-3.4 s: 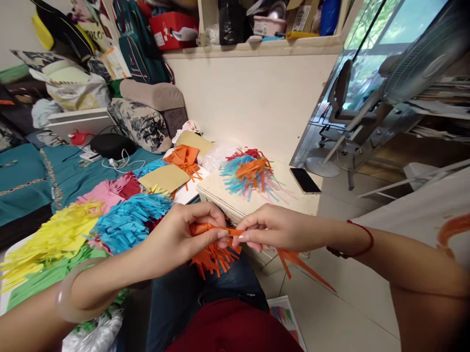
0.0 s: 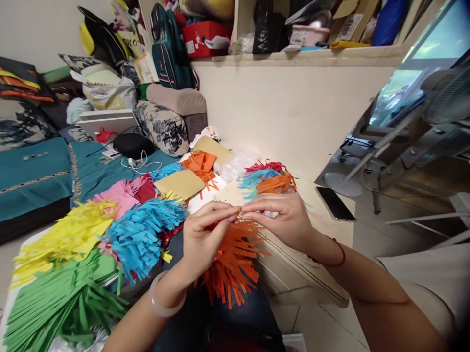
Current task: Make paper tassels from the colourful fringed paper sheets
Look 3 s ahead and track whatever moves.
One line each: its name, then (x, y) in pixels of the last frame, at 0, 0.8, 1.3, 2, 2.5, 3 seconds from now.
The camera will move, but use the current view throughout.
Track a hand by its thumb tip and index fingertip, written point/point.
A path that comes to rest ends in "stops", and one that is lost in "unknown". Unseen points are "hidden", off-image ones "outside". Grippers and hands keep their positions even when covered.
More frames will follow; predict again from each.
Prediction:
stack of orange fringed paper sheets: (229, 269) (229, 269) (229, 269) (226, 262) (150, 217) (144, 221)
orange paper tassel: (239, 230) (250, 238) (252, 245) (274, 186) stops
left hand: (233, 216)/(243, 209) (243, 236)/(261, 226) (260, 233)/(264, 232) (215, 262)/(215, 252) (116, 209)/(113, 214) outside
right hand: (243, 213)/(238, 214) (255, 232)/(253, 231) (266, 226)/(263, 230) (288, 161)/(287, 159) (268, 196)/(264, 185) (261, 244)/(256, 231)

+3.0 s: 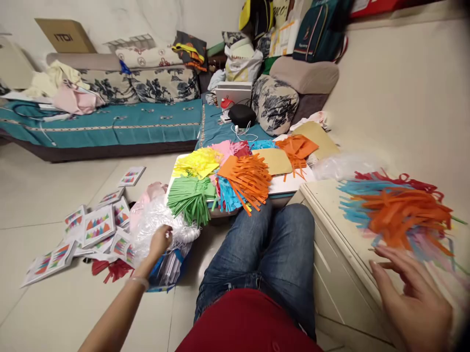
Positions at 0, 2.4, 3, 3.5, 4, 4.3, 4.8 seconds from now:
bundle of white ribbons: (182, 233) (167, 231) (170, 233) (190, 239) (190, 239) (190, 239) hidden
white ribbon strand: hidden (228, 262) (236, 233) (261, 236) (292, 240) (284, 275) (369, 288)
left hand: (179, 228)/(179, 224) (163, 233)/(167, 225) (166, 236)/(170, 226) (182, 233)/(186, 230) (236, 237)/(234, 243) (284, 228)/(275, 229) (425, 217)/(418, 215)
right hand: (364, 260)/(370, 243) (218, 249)/(215, 226) (256, 225)/(265, 242) unknown

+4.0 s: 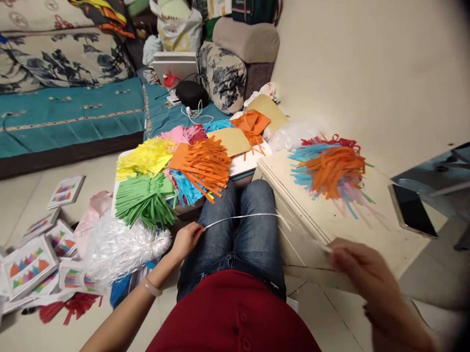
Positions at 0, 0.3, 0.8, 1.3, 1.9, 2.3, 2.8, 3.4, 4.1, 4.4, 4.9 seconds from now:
orange paper tassel: (334, 169) (334, 169) (334, 169) (349, 164) (387, 182) (404, 180) (421, 178) (308, 195) (314, 171) stops
white ribbon strand: (253, 215) (245, 251) (311, 238) (343, 208) (356, 218) (358, 217) (348, 220) (414, 216) (354, 197) (342, 202) (342, 199)
blue paper tassel: (304, 162) (304, 162) (304, 162) (304, 162) (304, 162) (304, 162) (304, 162) (304, 162) (302, 174) (319, 168) (348, 170)
left hand: (204, 227)/(204, 232) (241, 207)/(235, 209) (347, 167)/(343, 167) (366, 149)/(360, 150) (370, 188)/(370, 190) (373, 189)/(372, 193) (361, 188)/(372, 187) (274, 195)/(273, 202) (346, 145)/(343, 147) (342, 152)/(337, 152) (345, 176)/(347, 174)
right hand: (324, 248)/(328, 268) (247, 243)/(243, 241) (348, 181)/(341, 185) (363, 180)/(358, 182) (382, 187)/(380, 187) (384, 189)/(378, 187) (374, 188)/(373, 184) outside (411, 177)/(407, 179) (375, 175)/(372, 175) (357, 173)/(355, 175)

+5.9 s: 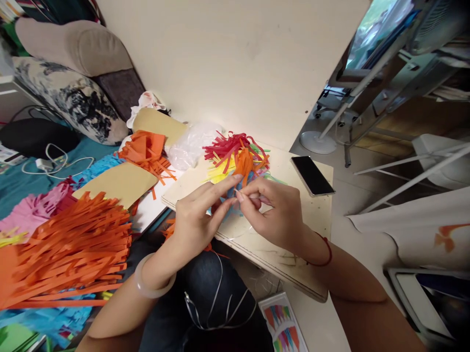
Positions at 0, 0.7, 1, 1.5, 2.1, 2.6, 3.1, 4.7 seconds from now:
white ribbon strand: (221, 274) (221, 273) (222, 272) (236, 261) (252, 248) (238, 257) (241, 255) (203, 272)
blue paper tassel: hidden hidden hidden (190, 208) (155, 296) stops
left hand: (234, 200)/(240, 177) (234, 200)/(243, 180) (235, 200)/(238, 172) (184, 232)/(189, 242) (247, 140)/(249, 137) (225, 155)/(239, 152) (232, 151)/(238, 155) (202, 185)/(208, 173)
right hand: (243, 194)/(245, 203) (244, 193)/(245, 199) (239, 196)/(241, 184) unknown

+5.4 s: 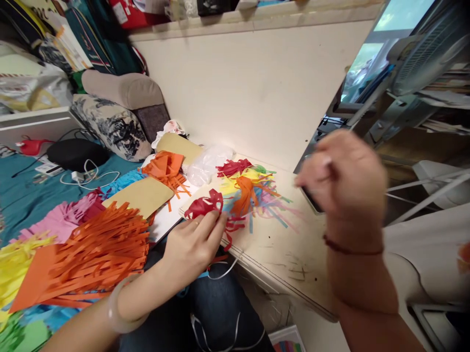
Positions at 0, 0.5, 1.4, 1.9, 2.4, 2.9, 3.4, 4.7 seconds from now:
white ribbon strand: (231, 267) (270, 257) (272, 261) (266, 266) (262, 262) (263, 262) (264, 262) (260, 262)
red paper tassel: (208, 207) (212, 255) stops
pink paper tassel: (272, 205) (270, 175) (268, 130) (240, 167) (255, 205) (258, 206) (261, 206) (265, 216)
right hand: (326, 138)/(324, 154) (346, 161)/(351, 152) (321, 177)/(324, 180) (270, 188)/(269, 190) (264, 197)/(264, 203) (266, 198)/(267, 203) (268, 198)/(270, 203) (270, 200)/(272, 200)

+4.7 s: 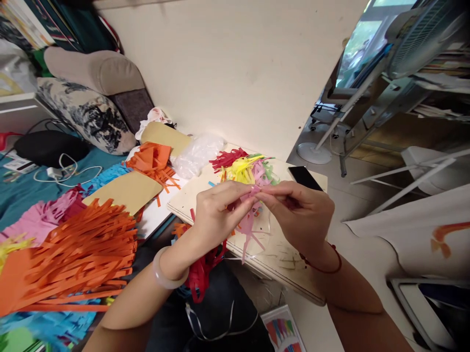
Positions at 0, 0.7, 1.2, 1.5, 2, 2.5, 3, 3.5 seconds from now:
white ribbon strand: (246, 258) (251, 263) (249, 258) (248, 256) (246, 253) (262, 245) (251, 253) (249, 259)
pink paper tassel: (250, 210) (262, 206) (170, 249) (149, 275) (195, 261) stops
yellow paper tassel: (240, 170) (240, 170) (240, 170) (240, 170) (240, 170) (252, 173) (286, 165) (276, 187)
left hand: (256, 198)/(261, 193) (259, 199)/(258, 200) (149, 265)/(156, 256) (164, 250)/(167, 240) (255, 151)/(261, 151) (254, 165)/(251, 163) (256, 170)/(258, 169) (263, 192)/(270, 192)
right hand: (258, 192)/(260, 192) (270, 195)/(273, 198) unknown

